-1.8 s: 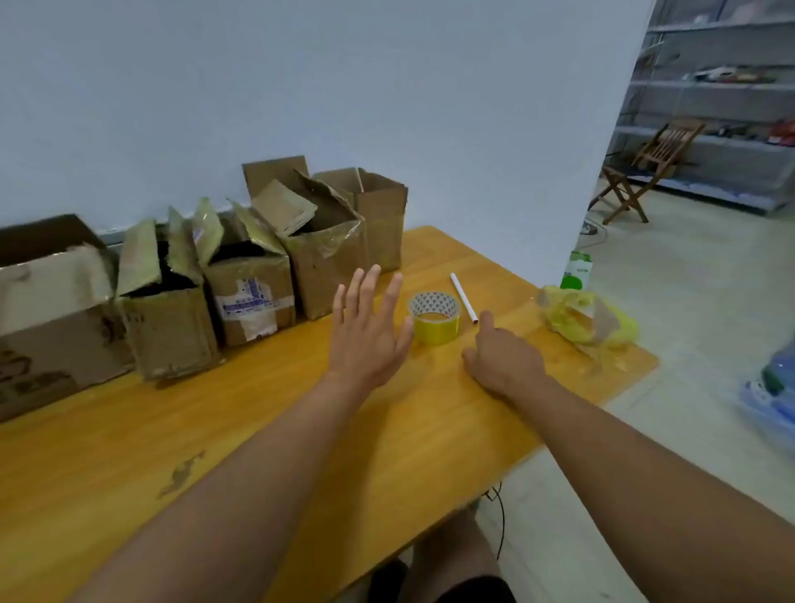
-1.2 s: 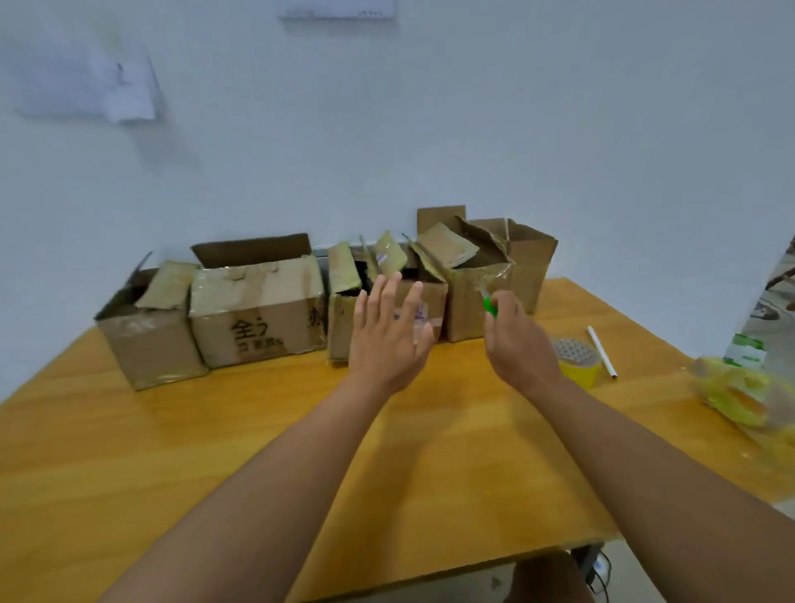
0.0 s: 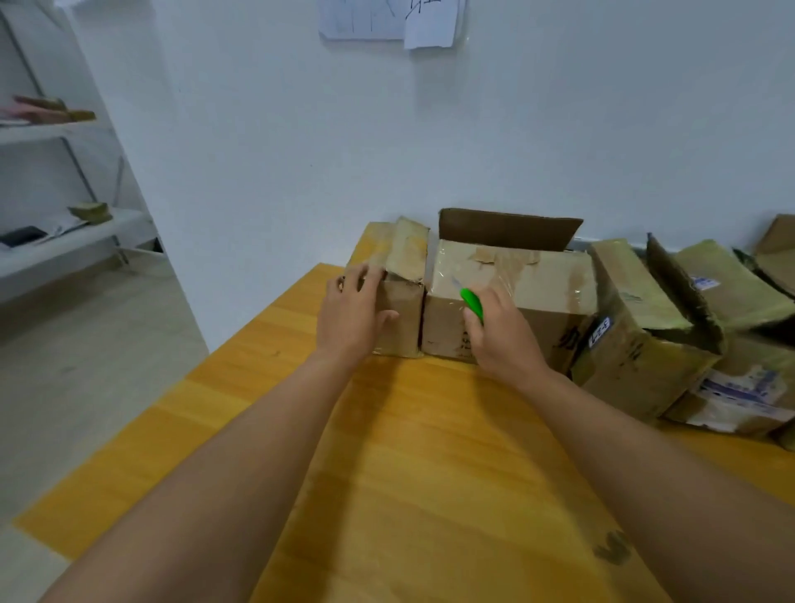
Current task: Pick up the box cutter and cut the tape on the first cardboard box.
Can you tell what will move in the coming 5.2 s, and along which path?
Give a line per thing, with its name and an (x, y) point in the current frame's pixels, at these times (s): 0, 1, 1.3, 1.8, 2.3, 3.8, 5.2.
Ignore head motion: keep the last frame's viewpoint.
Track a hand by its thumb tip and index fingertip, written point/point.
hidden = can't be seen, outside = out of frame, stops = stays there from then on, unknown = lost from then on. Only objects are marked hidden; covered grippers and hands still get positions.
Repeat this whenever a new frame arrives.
green and white box cutter: (473, 303) (533, 297) (633, 303) (636, 342) (653, 394) (608, 413) (574, 431)
small taped cardboard box: (391, 292) (378, 344) (471, 402) (535, 443) (562, 449) (551, 436) (548, 437)
left hand: (394, 310)/(378, 268) (304, 275)/(271, 254) (383, 271)/(306, 228) (524, 335)/(505, 299) (561, 380)/(559, 354) (552, 370)/(545, 352) (554, 371)/(540, 356)
right hand: (464, 306)/(465, 298) (519, 310)/(506, 280) (619, 309)/(606, 282) (623, 347)/(619, 328) (651, 404)/(645, 354) (606, 417)/(587, 374) (571, 433)/(559, 410)

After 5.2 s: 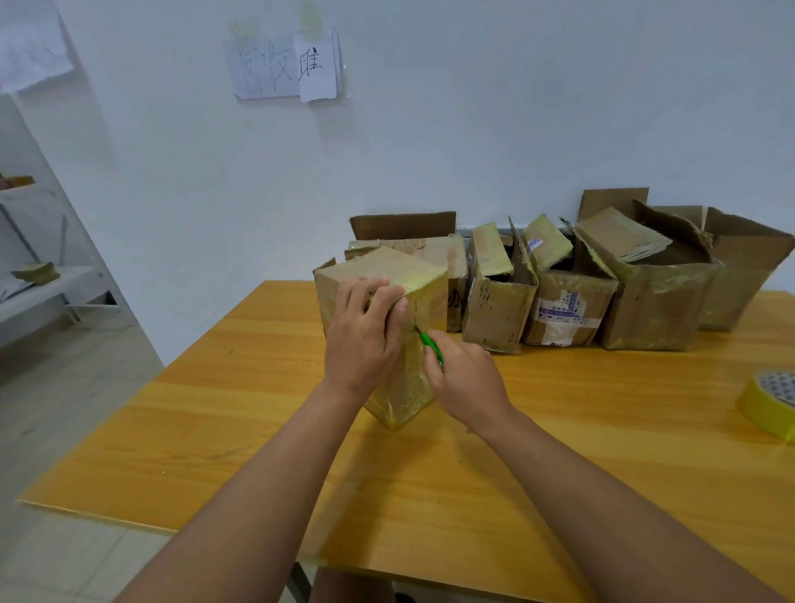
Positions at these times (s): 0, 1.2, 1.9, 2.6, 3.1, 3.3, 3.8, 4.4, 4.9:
green and white box cutter: (430, 344) (434, 383) (417, 336) (428, 334) (430, 328) (429, 334) (418, 351) (420, 366) (460, 331)
small taped cardboard box: (395, 338) (398, 337) (371, 309) (381, 297) (392, 300) (392, 296) (381, 293) (378, 292) (368, 290)
left hand: (398, 300)/(395, 296) (401, 300)/(397, 296) (308, 274)/(306, 261) (393, 311)/(337, 288) (390, 327)/(363, 289) (387, 326)/(380, 298) (364, 316)/(353, 288) (363, 313)/(351, 287) (345, 311)/(337, 283)
right hand: (425, 344)/(422, 334) (435, 386)/(434, 387) (413, 332)/(407, 325) (426, 342)/(417, 310) (420, 331)/(419, 323) (419, 336)/(417, 325) (406, 351)/(407, 340) (409, 367)/(410, 351) (448, 332)/(445, 316)

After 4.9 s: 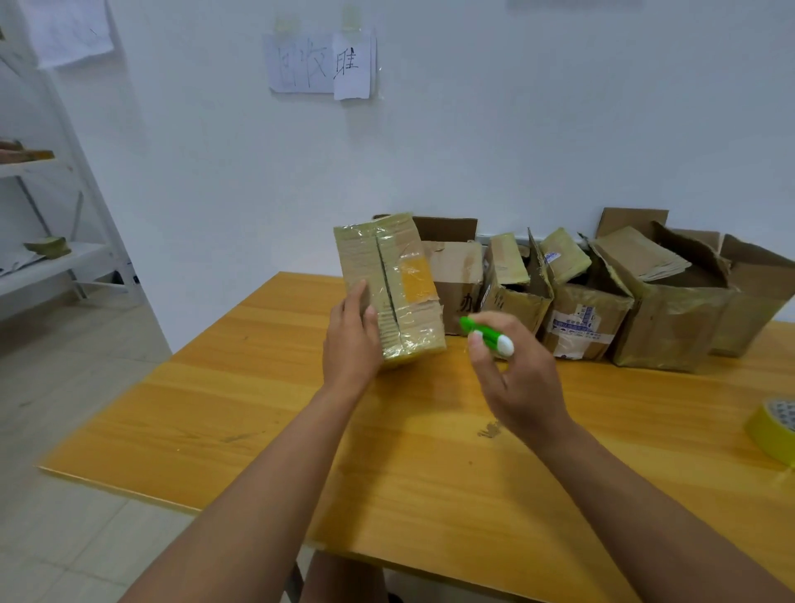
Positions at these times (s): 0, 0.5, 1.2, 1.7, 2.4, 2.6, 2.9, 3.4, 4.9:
green and white box cutter: (486, 334) (477, 258) (478, 315) (484, 316) (520, 316) (507, 339) (498, 346) (483, 351) (488, 330)
small taped cardboard box: (391, 288) (383, 343) (396, 364) (396, 364) (385, 367) stops
left hand: (367, 307)/(361, 279) (340, 298)/(361, 274) (393, 332)/(387, 293) (388, 308)/(387, 307) (420, 325)/(429, 309) (434, 322)/(424, 315) (426, 336)/(431, 302) (428, 314)/(432, 306) (430, 314)/(434, 312)
right hand: (474, 334)/(470, 319) (469, 264)/(464, 234) (471, 321)/(463, 294) (476, 318)/(469, 292) (513, 311)/(510, 301) (493, 333)/(498, 328) (487, 341)/(491, 334) (470, 349)/(473, 334) (470, 335)/(461, 330)

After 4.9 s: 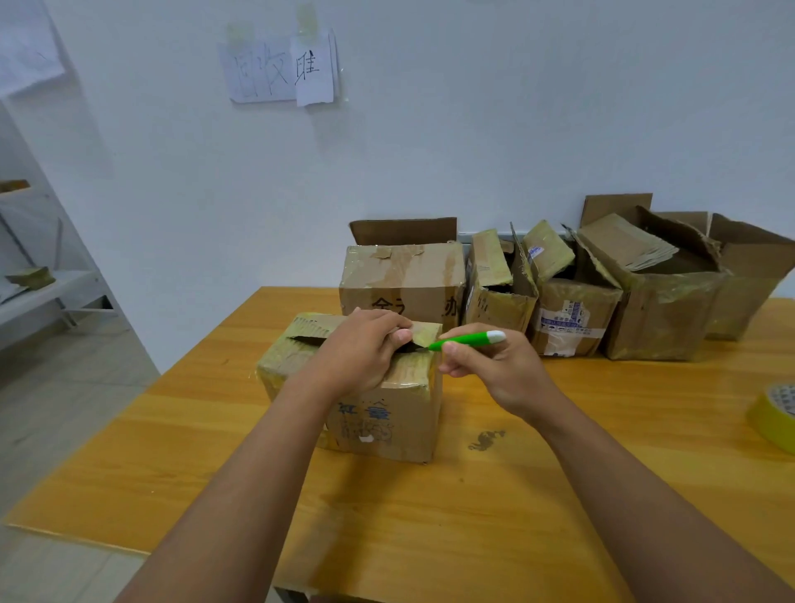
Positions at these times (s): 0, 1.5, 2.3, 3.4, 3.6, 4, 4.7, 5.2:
green and white box cutter: (467, 341) (486, 349) (498, 341) (388, 298) (375, 300) (367, 320) (369, 332) (369, 339)
small taped cardboard box: (363, 389) (351, 387) (356, 367) (381, 336) (375, 340) (371, 341) stops
left hand: (407, 327)/(412, 323) (410, 348)/(419, 313) (406, 342)/(408, 310) (340, 329)/(336, 293) (334, 336)/(330, 300) (319, 343)/(316, 309) stops
right hand: (449, 348)/(439, 342) (470, 351)/(459, 351) (481, 326)/(470, 319) (378, 288)/(364, 279) (364, 291)/(345, 284) (358, 308)/(341, 303) (360, 318)/(340, 316) (362, 326)/(344, 323)

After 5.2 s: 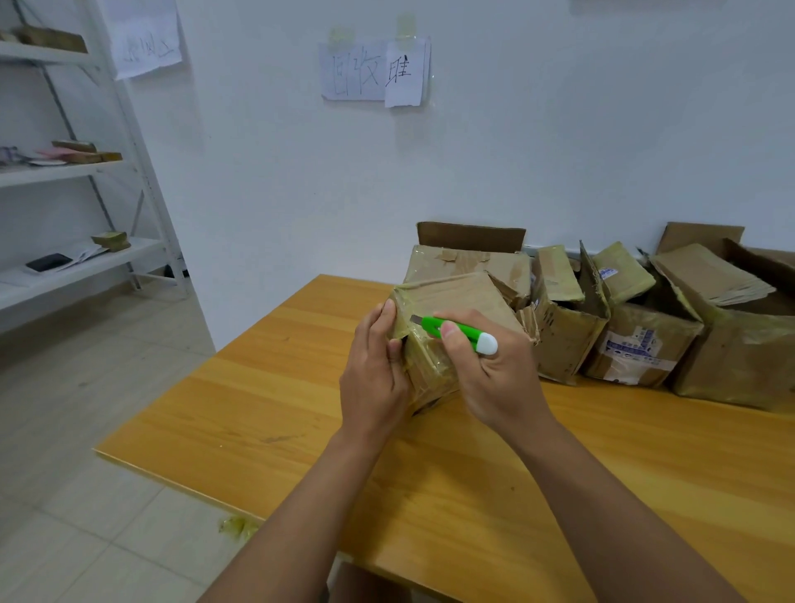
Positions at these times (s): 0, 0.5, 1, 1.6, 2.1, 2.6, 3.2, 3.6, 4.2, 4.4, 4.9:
green and white box cutter: (456, 333) (457, 339) (462, 335) (462, 336) (459, 329) (459, 324) (475, 328) (485, 286) (471, 306) (467, 309) (497, 297)
small taped cardboard box: (447, 342) (445, 341) (446, 341) (448, 341) (446, 340) (440, 337) (433, 339) (441, 336) (445, 327) stops
left hand: (393, 335)/(393, 300) (391, 335)/(390, 301) (393, 334)/(389, 299) (395, 334)/(390, 299) (401, 335)/(385, 295) (439, 363)/(405, 306) (434, 353)/(399, 303) (444, 358)/(417, 307) (451, 368)/(409, 311) (443, 361)/(406, 312) (453, 367)/(455, 316)
right hand: (453, 320)/(431, 316) (451, 326)/(428, 325) (458, 321)/(434, 321) (457, 322)/(434, 324) (453, 317)/(432, 316) (450, 314)/(429, 316) (465, 317)/(445, 331) (475, 279)/(457, 265) (459, 303)/(451, 270) (457, 307)/(451, 273) (478, 288)/(475, 256)

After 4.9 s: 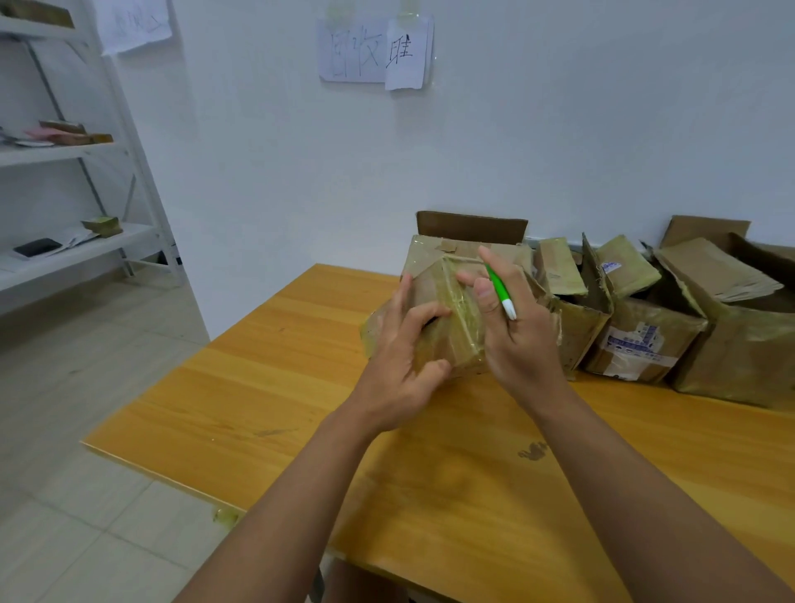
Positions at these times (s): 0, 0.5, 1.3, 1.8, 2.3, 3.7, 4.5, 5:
green and white box cutter: (501, 291) (481, 302) (495, 286) (491, 275) (517, 269) (535, 291) (519, 341) (550, 316)
small taped cardboard box: (450, 321) (443, 340) (446, 339) (448, 330) (464, 328) (462, 365) (459, 378) (454, 359)
left hand: (453, 363)/(455, 311) (437, 337)/(422, 262) (412, 317)/(405, 274) (418, 303)/(424, 271) (434, 330)/(446, 308) (435, 328)/(389, 306) (455, 333)/(387, 273) (457, 361)/(430, 268)
right hand: (481, 281)/(478, 248) (461, 296)/(451, 261) (487, 281)/(472, 251) (444, 299)/(459, 257) (460, 282)/(485, 247) (496, 295)/(500, 271) (469, 351)/(501, 341) (485, 319)/(525, 306)

